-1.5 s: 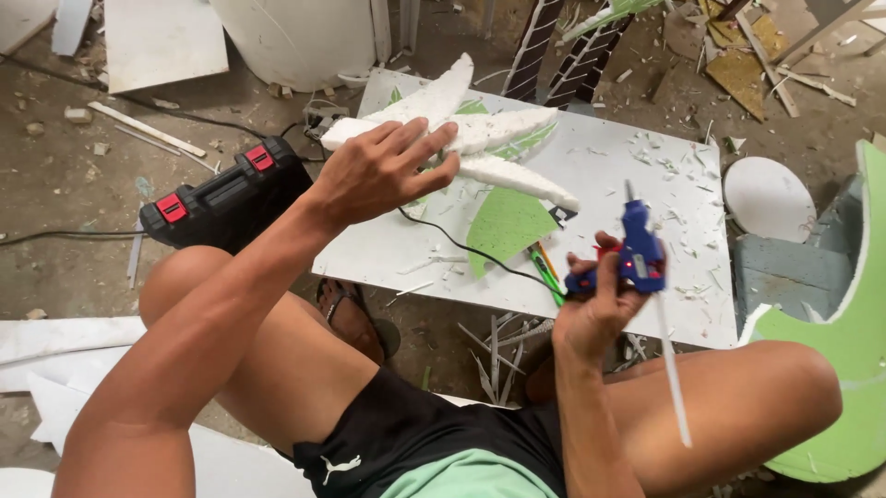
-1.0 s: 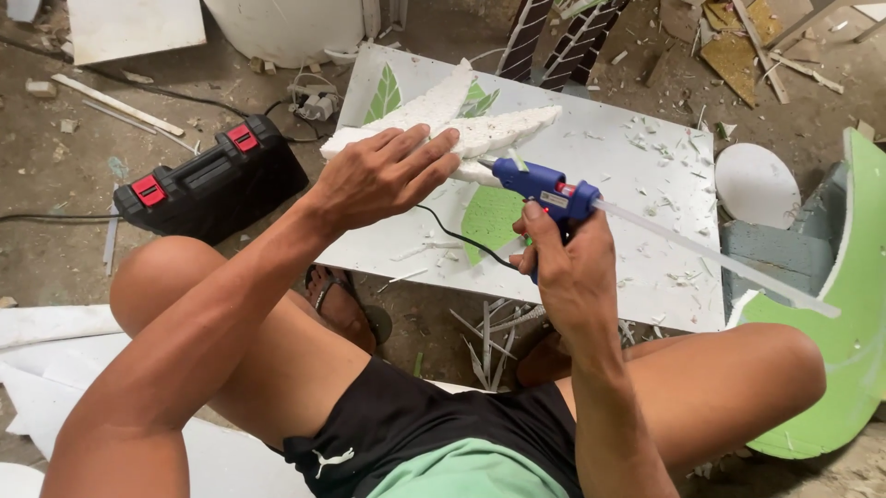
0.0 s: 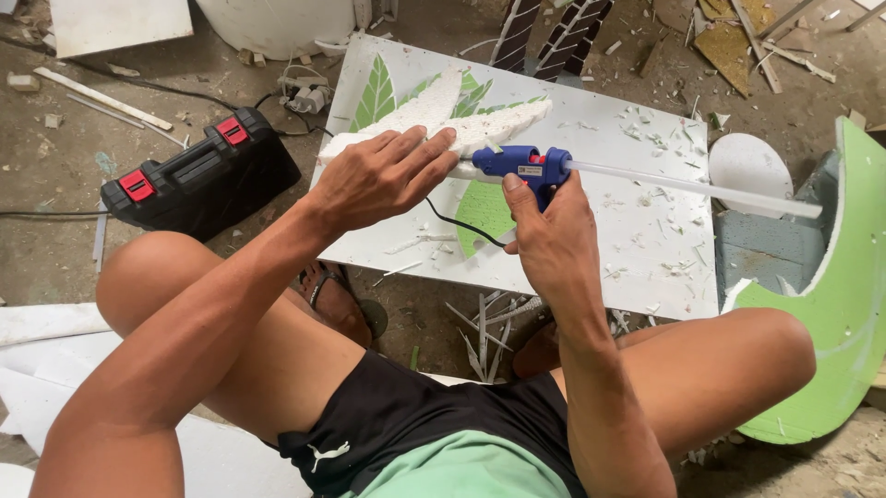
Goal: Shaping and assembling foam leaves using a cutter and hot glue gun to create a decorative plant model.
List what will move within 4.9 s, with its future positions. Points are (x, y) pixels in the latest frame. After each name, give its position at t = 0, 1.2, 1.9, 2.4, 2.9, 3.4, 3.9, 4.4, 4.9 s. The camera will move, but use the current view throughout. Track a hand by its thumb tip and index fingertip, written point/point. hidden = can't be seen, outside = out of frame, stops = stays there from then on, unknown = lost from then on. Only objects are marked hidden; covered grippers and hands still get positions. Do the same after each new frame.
green and white three-leaf foam cluster: (435, 123) (432, 122) (459, 117) (454, 92) (526, 130) (501, 125) (512, 147) (519, 134) (479, 127)
blue hot glue gun: (527, 166) (525, 163) (559, 229) (534, 202) (549, 210) stops
left hand: (435, 161)/(452, 146) (433, 159)/(453, 143) (426, 134)/(443, 120) (445, 130)/(430, 87) (518, 177)/(508, 119) (492, 166)/(484, 120) (503, 180)/(491, 139) (513, 181)/(493, 144) (453, 139)/(445, 110)
right hand: (511, 174)/(524, 180) (508, 172)/(523, 183) (552, 233)/(559, 228) (561, 193)/(570, 194) (511, 119)/(527, 68) (775, 34)/(748, 24) (621, 69)/(596, 101) (513, 174)/(515, 169) (732, 224)/(726, 230)

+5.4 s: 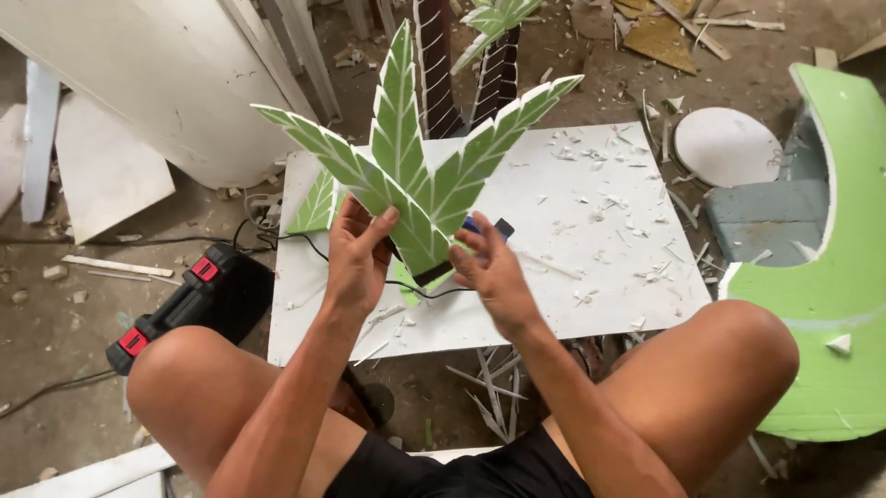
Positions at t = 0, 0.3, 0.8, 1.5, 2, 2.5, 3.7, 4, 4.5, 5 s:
green and white three-leaf foam cluster: (414, 184) (422, 188) (428, 185) (423, 189) (422, 192) (445, 196) (427, 184) (443, 177) (443, 180) (437, 183)
left hand: (394, 214)/(381, 187) (411, 215)/(380, 171) (416, 212)/(388, 171) (413, 207)/(390, 176) (412, 217)/(391, 189) (450, 239)/(432, 211) (379, 205)/(356, 167) (416, 228)/(401, 189) (391, 209)/(391, 198) (390, 211)/(394, 208)
right hand: (451, 248)/(478, 211) (444, 243)/(459, 208) (444, 237)/(462, 206) (440, 242)/(457, 213) (438, 245)/(455, 213) (463, 203)/(479, 203) (453, 232)/(459, 210) stops

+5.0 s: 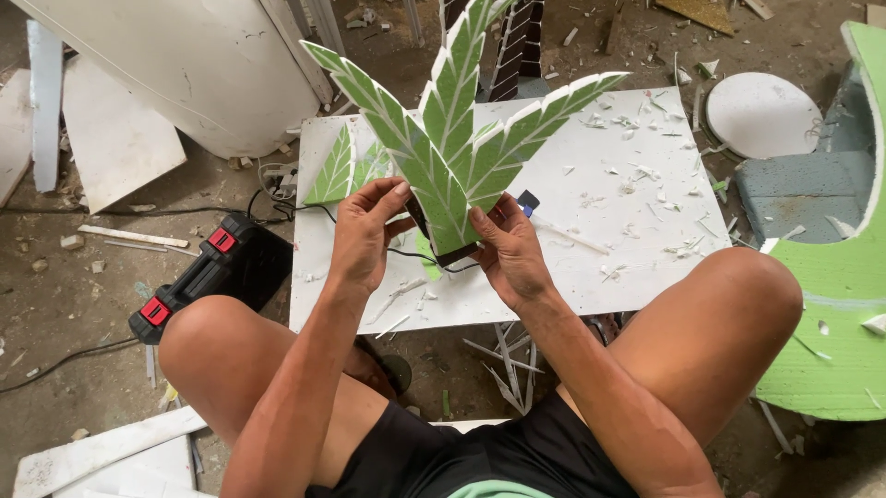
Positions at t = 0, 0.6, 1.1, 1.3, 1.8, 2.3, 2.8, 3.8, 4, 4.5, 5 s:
green and white three-leaf foam cluster: (451, 156) (464, 147) (465, 150) (463, 151) (469, 145) (448, 155) (479, 171) (443, 158) (444, 154) (436, 166) (427, 158)
left hand: (403, 188)/(407, 184) (330, 175)/(343, 195) (433, 200)/(427, 179) (407, 187)/(414, 184) (307, 173)/(297, 189) (443, 196)/(429, 168) (474, 215)/(463, 191) (439, 191)/(423, 162) (443, 199)/(428, 169) (427, 200)/(414, 177) (424, 193)/(402, 158)
right hand: (475, 209)/(478, 188) (489, 201)/(492, 180) (486, 204)/(490, 182) (485, 206)/(489, 182) (486, 199)/(490, 182) (472, 212)/(479, 196) (487, 177)/(504, 176) (463, 217)/(480, 184) (466, 217)/(483, 184) (453, 222)/(472, 188) (468, 215)/(471, 191)

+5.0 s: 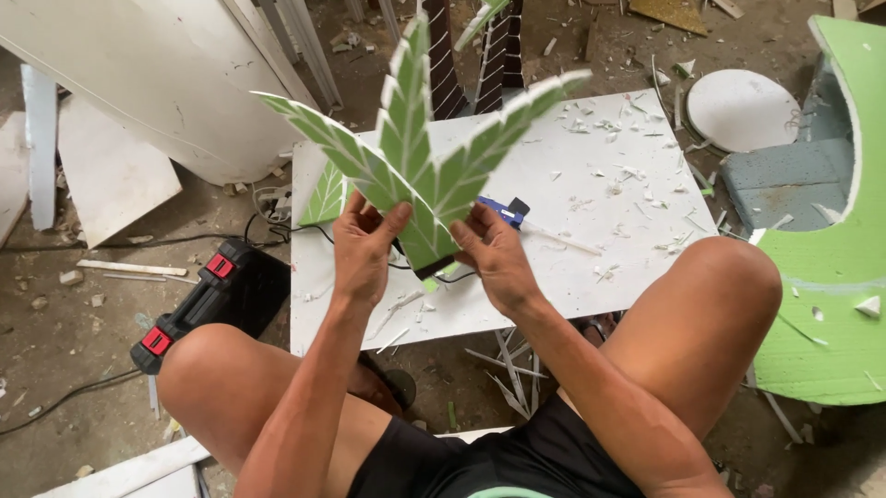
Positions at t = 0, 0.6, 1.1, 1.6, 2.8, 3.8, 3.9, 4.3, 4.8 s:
green and white three-leaf foam cluster: (413, 172) (386, 165) (345, 152) (341, 148) (452, 183) (437, 166) (438, 166) (424, 173) (393, 174)
left hand: (411, 206)/(388, 173) (377, 192)/(354, 167) (333, 182)/(310, 158) (331, 185)/(306, 159) (456, 230)/(438, 203) (418, 208)/(399, 170) (419, 210)/(400, 173) (420, 209)/(401, 177) (383, 204)/(370, 184)
right hand: (456, 225)/(459, 201) (449, 228)/(449, 200) (439, 227)/(438, 231) (554, 158)/(539, 176) (455, 186)/(488, 182) (469, 206)/(474, 192) (468, 206)/(474, 192) (459, 217)/(465, 202) (498, 187)/(495, 196)

